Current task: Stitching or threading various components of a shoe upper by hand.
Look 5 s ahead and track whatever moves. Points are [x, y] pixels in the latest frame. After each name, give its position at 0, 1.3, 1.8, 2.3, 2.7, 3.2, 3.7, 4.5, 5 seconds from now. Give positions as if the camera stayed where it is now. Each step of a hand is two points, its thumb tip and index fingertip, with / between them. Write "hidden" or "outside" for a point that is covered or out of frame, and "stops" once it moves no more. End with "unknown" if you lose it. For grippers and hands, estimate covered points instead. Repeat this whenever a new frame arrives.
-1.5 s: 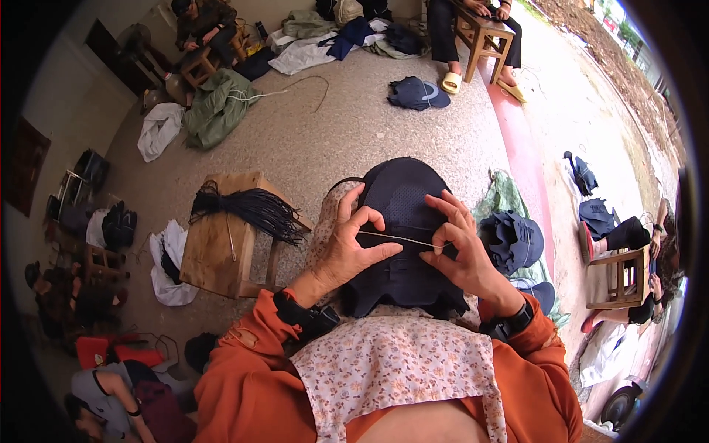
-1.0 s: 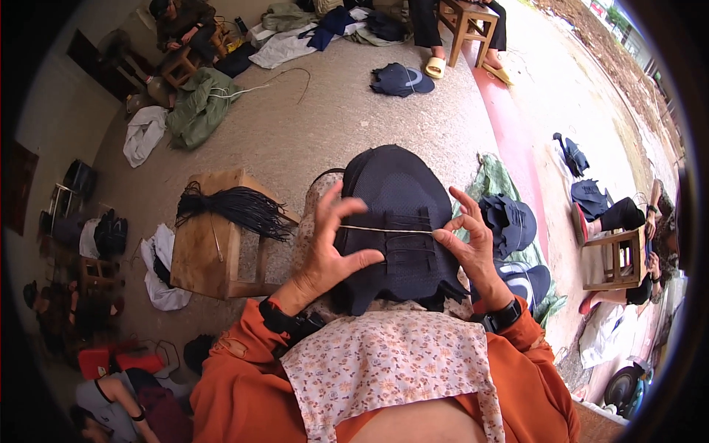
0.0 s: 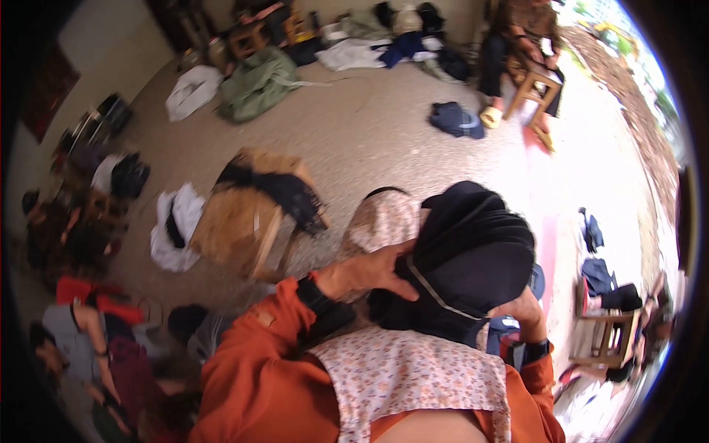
tied bundle of laced navy shoe uppers: [460, 264] [440, 257] [439, 257] [439, 257] [439, 259] [437, 258] [431, 261] [505, 256] [508, 298]
left hand: [414, 304]/[430, 244] [394, 272]/[406, 244] [392, 271]/[405, 243] [396, 272]/[407, 243] [395, 273]/[408, 246] [393, 271]/[405, 246] [378, 269]/[396, 246] [443, 216]/[448, 219] [435, 250]/[441, 243]
right hand: [487, 321]/[487, 271] [469, 282]/[456, 257] [468, 280]/[454, 257] [470, 281]/[456, 256] [471, 283]/[456, 255] [470, 282]/[455, 256] [461, 304]/[452, 266] [531, 289]/[519, 261] [519, 318]/[511, 307]

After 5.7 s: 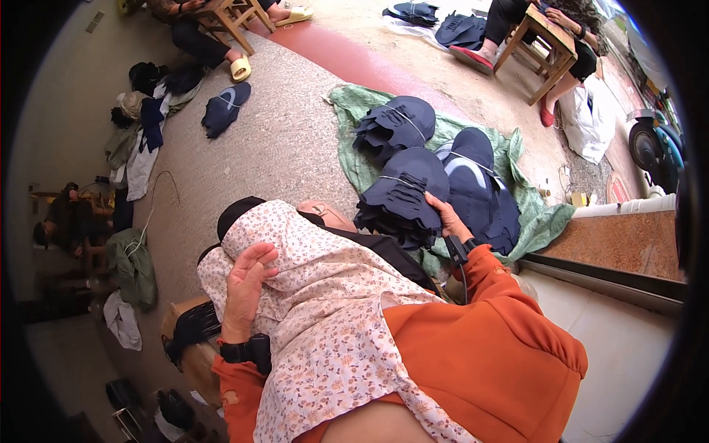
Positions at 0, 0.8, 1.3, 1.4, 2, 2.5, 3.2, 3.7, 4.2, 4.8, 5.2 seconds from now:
tied bundle of laced navy shoe uppers: [404, 196] [396, 203] [393, 204] [393, 205] [407, 196] [424, 173] [418, 202] [429, 198] stops
bundle of navy shoe uppers with gray arch: [471, 183] [471, 183] [471, 183] [471, 183] [471, 183] [471, 183] [471, 183] [471, 183] [469, 183] [465, 183] [505, 122]
pale rubber band: [471, 162] [471, 162] [471, 162] [471, 162] [471, 162] [471, 162] [471, 162] [471, 162] [470, 162] [464, 165] [498, 97]
right hand: [428, 195]/[418, 198] [431, 197]/[422, 199] [431, 197]/[423, 198] [432, 196]/[423, 197] [430, 195]/[426, 196] [441, 177]/[436, 179] [406, 205]/[409, 200] [435, 187]/[446, 186] [467, 184]/[488, 179] [464, 192]/[483, 180] [493, 138]/[500, 123]

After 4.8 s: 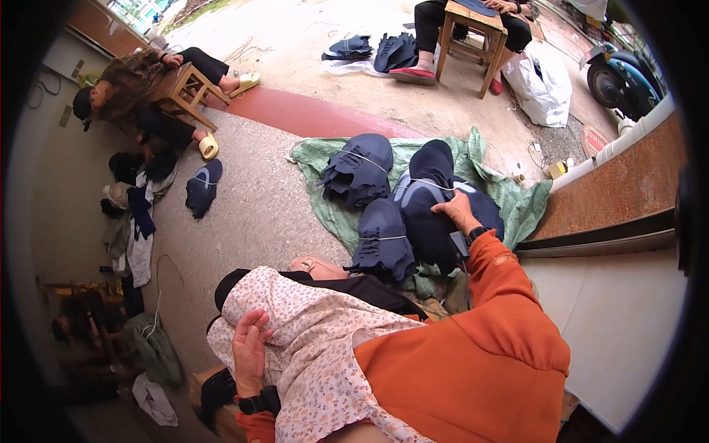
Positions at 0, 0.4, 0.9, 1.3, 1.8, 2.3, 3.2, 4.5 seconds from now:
bundle of navy shoe uppers with gray arch: [429, 202] [426, 139] [233, 302] [255, 321] [254, 316] stops
bundle of navy shoe uppers with pale stripes: hidden [421, 201] [421, 201] [421, 201] [421, 200] [416, 194] [463, 217] [462, 211]
pale rubber band: [428, 183] [427, 112] [185, 264] [210, 289] [212, 278] [212, 277] [211, 279] [212, 283]
left hand: [255, 327]/[253, 312] [257, 330]/[252, 307] [194, 356]/[181, 309] [226, 338]/[226, 322] [227, 334]/[228, 318] stops
right hand: [437, 208]/[454, 190] [436, 152]/[442, 134] [222, 291]/[210, 265] [310, 228]/[312, 218] [437, 204]/[452, 196] [420, 202]/[434, 200] [454, 208]/[461, 194] [404, 239]/[407, 233]

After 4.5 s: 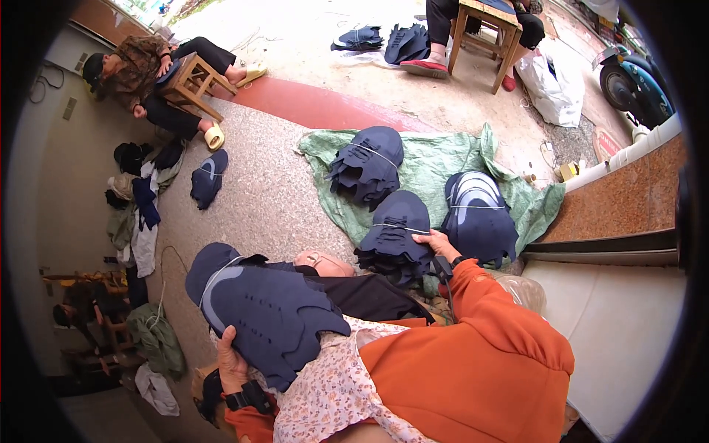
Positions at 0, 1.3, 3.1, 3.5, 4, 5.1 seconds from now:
tied bundle of laced navy shoe uppers: [397, 235] [376, 215] stops
bundle of navy shoe uppers with gray arch: [261, 310] [265, 309] [284, 243] [226, 309] [228, 347] [204, 368]
long metal needle: hidden hidden [209, 430] [209, 430] [217, 421] [167, 377]
pale rubber band: [216, 278] [225, 266] [239, 149] [176, 214] [199, 288] [216, 299]
left hand: [233, 329]/[235, 311] [240, 322]/[238, 304] [246, 362]/[242, 352] [236, 407]/[226, 410] [250, 420]/[248, 421] [225, 345]/[242, 348]
right hand: [414, 236]/[417, 230] [342, 208]/[338, 209] [333, 190]/[328, 183] [258, 251]/[255, 252] [253, 311]/[243, 298] [235, 332]/[224, 319]

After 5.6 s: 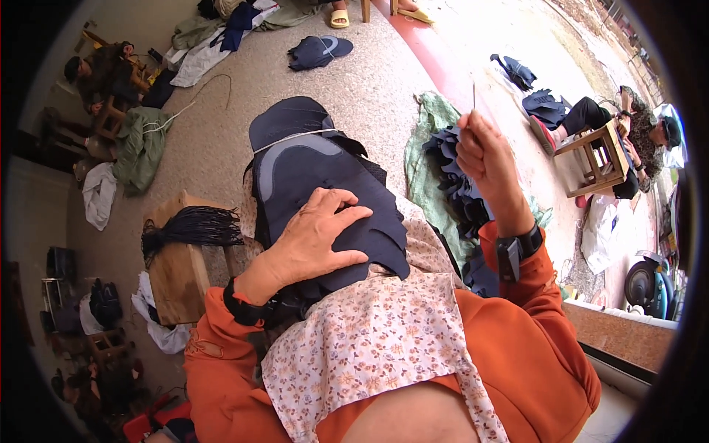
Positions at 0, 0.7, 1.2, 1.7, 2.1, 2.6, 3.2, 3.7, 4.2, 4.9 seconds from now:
bundle of navy shoe uppers with gray arch: [319, 194] [319, 194] [319, 194] [319, 194] [285, 197] [297, 182] [313, 172] [311, 177] [310, 181] [273, 197]
long metal needle: [474, 105] [394, 159] hidden hidden hidden [313, 200] [336, 196] [328, 198] [325, 198] [308, 225]
single navy mesh shoe upper: [354, 238] [319, 239] [337, 210] [426, 173] [423, 192] [359, 247] [354, 252] [359, 254] [362, 253] [360, 244]
pale rubber band: [294, 137] [294, 137] [294, 137] [294, 137] [298, 136] [313, 136] [325, 129] [316, 98] hidden hidden
left hand: [363, 258]/[366, 215] [261, 228]/[275, 218] [296, 236]/[289, 240] [269, 188]/[242, 170] [281, 148]/[269, 133] [287, 142]/[287, 137] [311, 127]/[306, 124] [314, 99]/[305, 98] [307, 101]/[299, 100] [252, 136]/[251, 145]
right hand: [477, 116]/[462, 129] [395, 176]/[392, 187] [409, 134]/[390, 156] [446, 152]/[429, 148] [436, 169]/[418, 151] [332, 223]/[313, 180] [333, 231]/[310, 193] [336, 235]/[310, 201] [338, 236]/[312, 204] [343, 236]/[318, 203]

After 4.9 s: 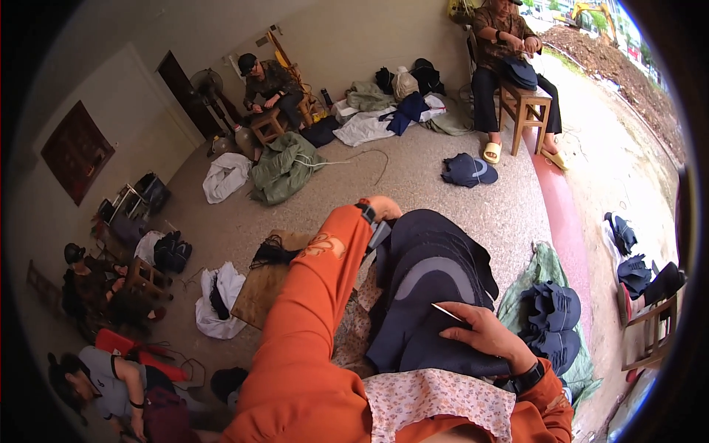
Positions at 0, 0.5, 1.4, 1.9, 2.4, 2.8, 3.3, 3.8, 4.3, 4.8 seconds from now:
bundle of navy shoe uppers with gray arch: [430, 286] [430, 284] [438, 300] stops
long metal needle: [449, 313] [450, 309] [533, 250] [562, 271] [542, 273] [529, 352] [514, 394] [537, 339] [505, 268] [590, 295]
single dark navy shoe upper: [385, 235] [386, 220] [453, 255] [479, 301] [456, 292] [456, 292] [456, 292] [456, 292] [453, 293] [541, 303]
pale rubber band: hidden [391, 191] [421, 196] [373, 201] [476, 262] [531, 324] [498, 394] hidden hidden hidden
left hand: [406, 225]/[400, 232] [388, 189]/[389, 193] [408, 187]/[405, 194] [366, 164]/[369, 170] [465, 251]/[465, 254] [524, 321]/[529, 314] [406, 290]/[407, 280] [403, 329]/[398, 313] [410, 262]/[399, 241] [433, 366]/[419, 356]
right hand: [446, 335]/[441, 305] [445, 332]/[441, 304] [534, 263]/[507, 261] [528, 293]/[522, 290] [522, 290]/[524, 280] [539, 331]/[536, 326] [503, 396]/[502, 401] [526, 347]/[523, 348] [491, 289]/[487, 283] [574, 308]/[571, 294]

